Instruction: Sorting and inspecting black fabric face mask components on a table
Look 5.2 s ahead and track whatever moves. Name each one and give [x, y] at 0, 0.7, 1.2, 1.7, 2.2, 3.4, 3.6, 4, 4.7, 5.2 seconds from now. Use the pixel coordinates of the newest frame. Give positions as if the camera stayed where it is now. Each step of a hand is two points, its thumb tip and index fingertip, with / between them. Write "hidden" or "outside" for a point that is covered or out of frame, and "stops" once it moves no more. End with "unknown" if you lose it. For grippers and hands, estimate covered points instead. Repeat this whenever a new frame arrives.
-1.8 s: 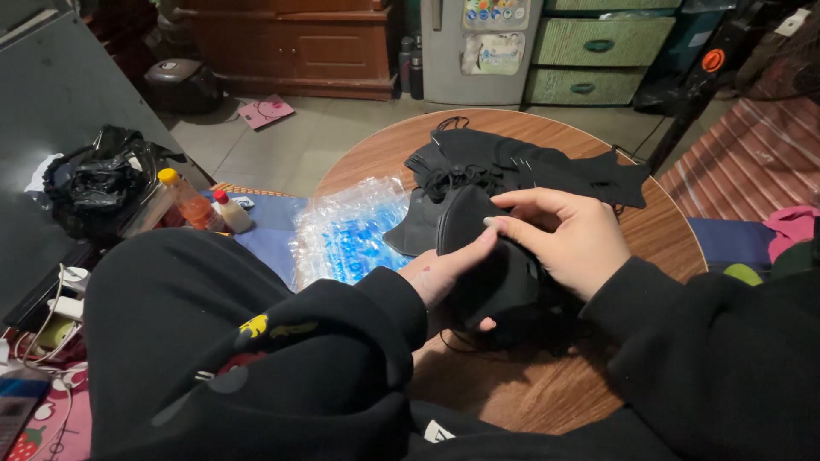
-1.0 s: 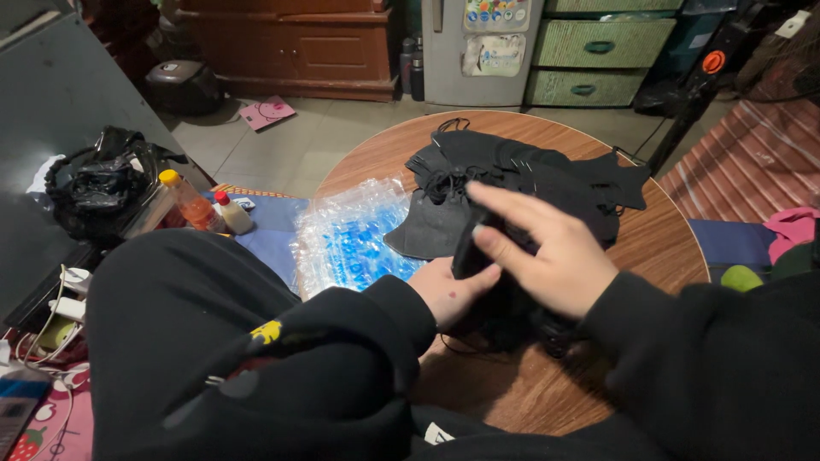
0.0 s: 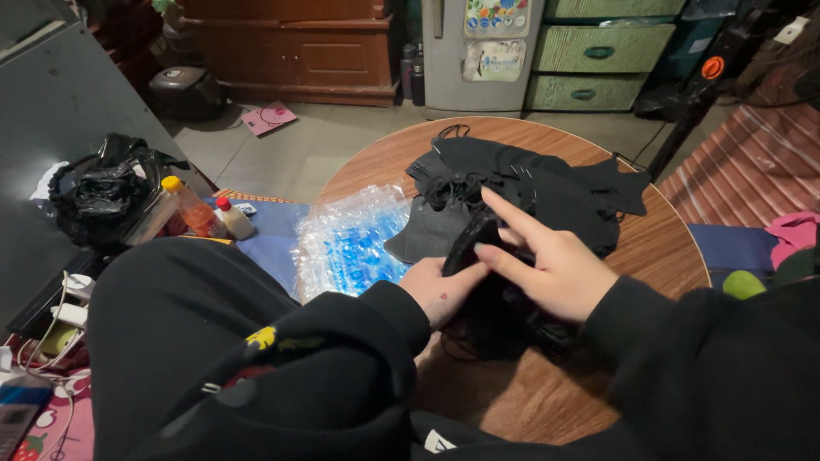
stack of black face masks: [479, 256] [479, 269] [515, 257] [511, 257] [512, 255] [504, 268] [492, 278] [500, 292] [528, 273] [517, 262]
clear plastic bag: [355, 251] [355, 251] [355, 251] [381, 272] [345, 272] [396, 119] [473, 210] [483, 235] [482, 203] [478, 225]
left hand: [503, 261]/[483, 288] [522, 263]/[491, 286] [422, 260]/[383, 254] [354, 228]/[329, 231] [304, 205]/[292, 212] [364, 151]/[370, 150] [461, 227]/[467, 226] [464, 242]/[473, 244] [517, 274]/[527, 234] [524, 273]/[528, 231]
right hand: [489, 249]/[485, 191] [494, 263]/[484, 237] [530, 225]/[524, 214] [523, 229]/[517, 219] [522, 228]/[518, 220] [508, 247]/[503, 232] [507, 264]/[491, 246] [495, 283]/[488, 261] [523, 216]/[525, 231] [507, 228]/[499, 233]

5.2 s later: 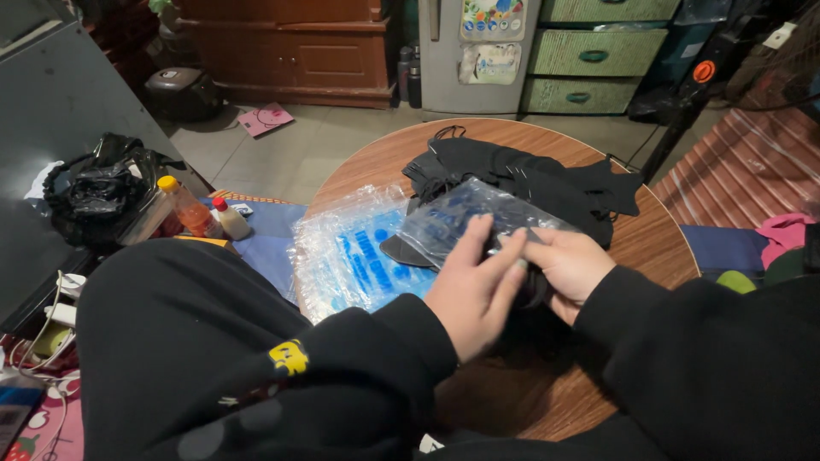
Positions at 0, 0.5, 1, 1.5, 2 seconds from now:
stack of black face masks: [512, 262] [503, 255] [494, 281] [496, 270] [502, 246]
clear plastic bag: [474, 224] [497, 242] [520, 275] [500, 258] [495, 233]
left hand: [519, 273]/[523, 231] [574, 324]/[578, 275] [445, 233]/[434, 260] [481, 250]/[461, 256] [511, 270]/[489, 268]
right hand: [502, 228]/[495, 234] [538, 260]/[537, 233] [497, 273]/[496, 248] [509, 241]/[503, 234] [525, 206]/[513, 213]

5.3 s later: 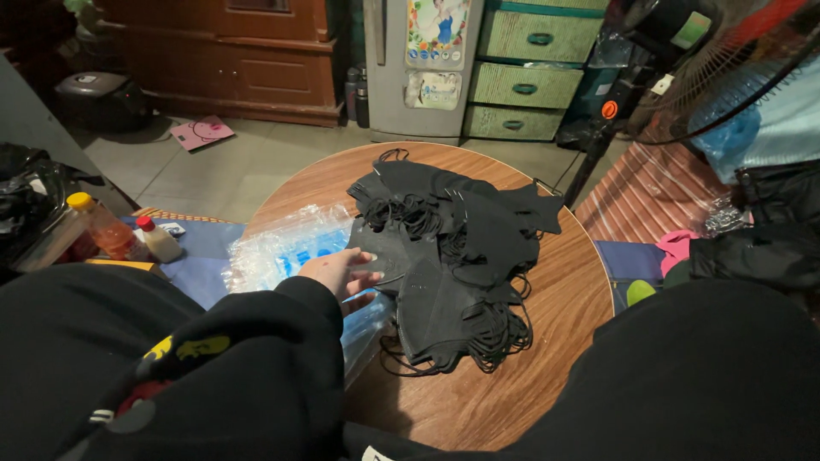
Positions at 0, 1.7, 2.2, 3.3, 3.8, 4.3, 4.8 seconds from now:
bunch of black face masks: [382, 254] [382, 254] [367, 246] [357, 218] [363, 219] [402, 250] [426, 257]
black face mask: [442, 314] [442, 314] [442, 314] [442, 314] [448, 295] [453, 227] [438, 261]
left hand: [360, 249]/[367, 259] [375, 268]/[383, 276] [391, 260]/[399, 271] [363, 232]/[368, 258] [369, 228]/[373, 233] [405, 229]/[434, 241] [428, 234]/[437, 250]

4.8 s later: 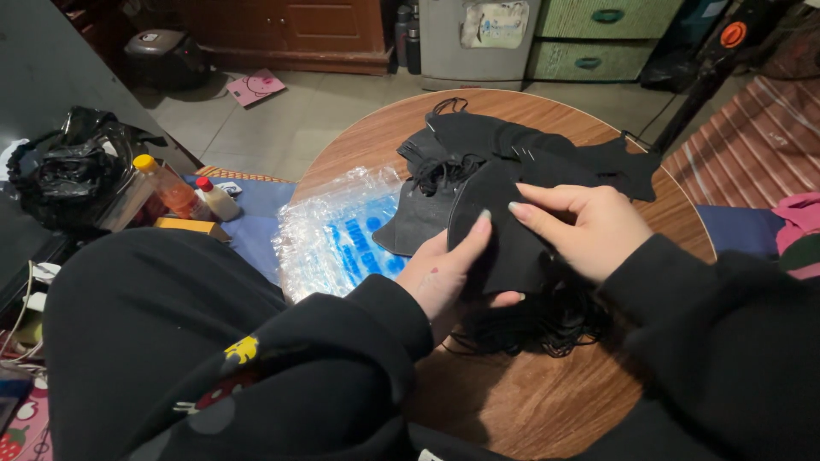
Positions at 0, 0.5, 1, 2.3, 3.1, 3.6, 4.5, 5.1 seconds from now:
bunch of black face masks: [493, 233] [498, 239] [497, 245] [445, 214] [495, 249] [494, 267] [415, 196] [418, 203]
black face mask: hidden hidden hidden [524, 218] [507, 253] hidden hidden hidden
black face mask: hidden hidden hidden hidden hidden hidden [496, 283] [540, 212]
left hand: [500, 210]/[507, 225] [503, 225]/[508, 240] [501, 229]/[501, 256] [463, 203]/[481, 230] [511, 229]/[506, 266] [513, 254]/[503, 275] [409, 178]/[416, 208] [405, 185]/[418, 205]
right hand: [513, 208]/[513, 184] [518, 219]/[518, 201] [505, 230]/[509, 214] [540, 186]/[545, 170] [503, 221]/[512, 198] [489, 229]/[481, 207] [496, 295]/[518, 240] [569, 185]/[570, 184]

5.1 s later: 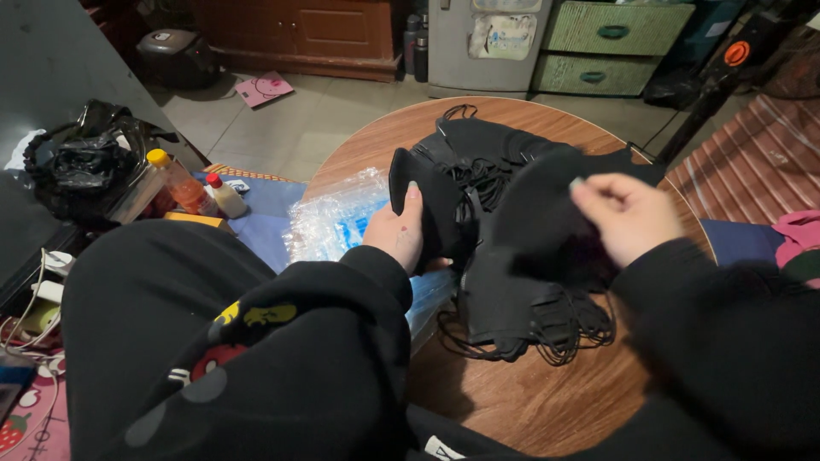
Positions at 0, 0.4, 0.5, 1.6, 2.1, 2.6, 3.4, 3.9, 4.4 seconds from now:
bunch of black face masks: [427, 202] [459, 217] [461, 223] [497, 259] [496, 261] [436, 196] [435, 196] [446, 215] [475, 234]
black face mask: [545, 215] [528, 219] [522, 228] hidden hidden hidden hidden hidden hidden
black face mask: hidden hidden hidden hidden hidden [507, 293] [509, 271] [531, 221] [514, 235]
left hand: [415, 183]/[426, 205] [483, 193]/[496, 223] [497, 197]/[495, 232] [511, 233]/[501, 273] [511, 241]/[501, 282] [446, 183]/[440, 223] [432, 179]/[441, 217] [446, 191]/[445, 232] [512, 205]/[506, 250]
right hand: [573, 189]/[574, 189] [546, 190]/[557, 183] [537, 198]/[549, 190] [485, 226]/[479, 194] [491, 224]/[484, 206] [515, 243]/[514, 221] [526, 251]/[538, 239] [564, 183]/[570, 168] [514, 212]/[527, 176]

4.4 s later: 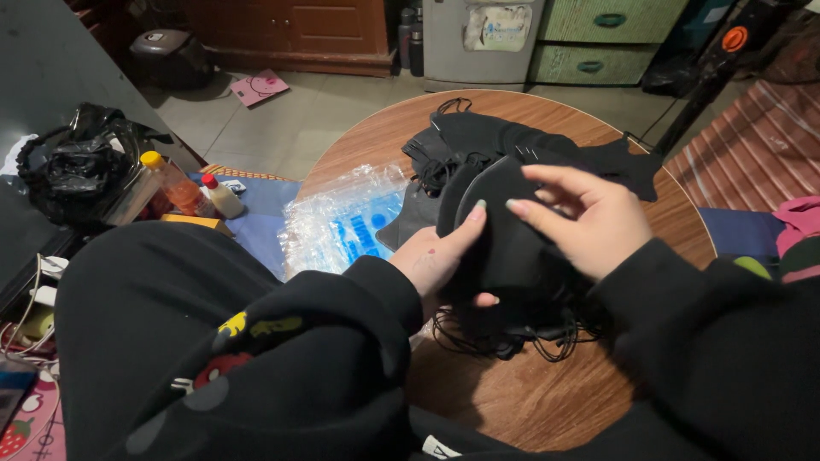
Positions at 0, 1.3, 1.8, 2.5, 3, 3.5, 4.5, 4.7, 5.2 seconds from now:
bunch of black face masks: [471, 230] [489, 252] [494, 238] [498, 234] [500, 235] [419, 185] [422, 196] [435, 209] [495, 240]
black face mask: hidden hidden hidden hidden hidden [507, 284] [526, 221] [516, 213] [510, 244]
left hand: [508, 200]/[503, 246] [523, 248]/[501, 282] [509, 235]/[497, 275] [489, 254]/[485, 255] [487, 250]/[482, 255] [418, 164]/[420, 207] [430, 182]/[432, 227] [459, 186]/[456, 237] [521, 213]/[506, 262]
right hand: [511, 207]/[524, 170] [485, 221]/[474, 197] [488, 223]/[502, 166] [486, 228]/[519, 149] [484, 230]/[497, 173] [507, 232]/[521, 227] [549, 209]/[554, 192] [543, 192]/[555, 174] [507, 208]/[508, 184]

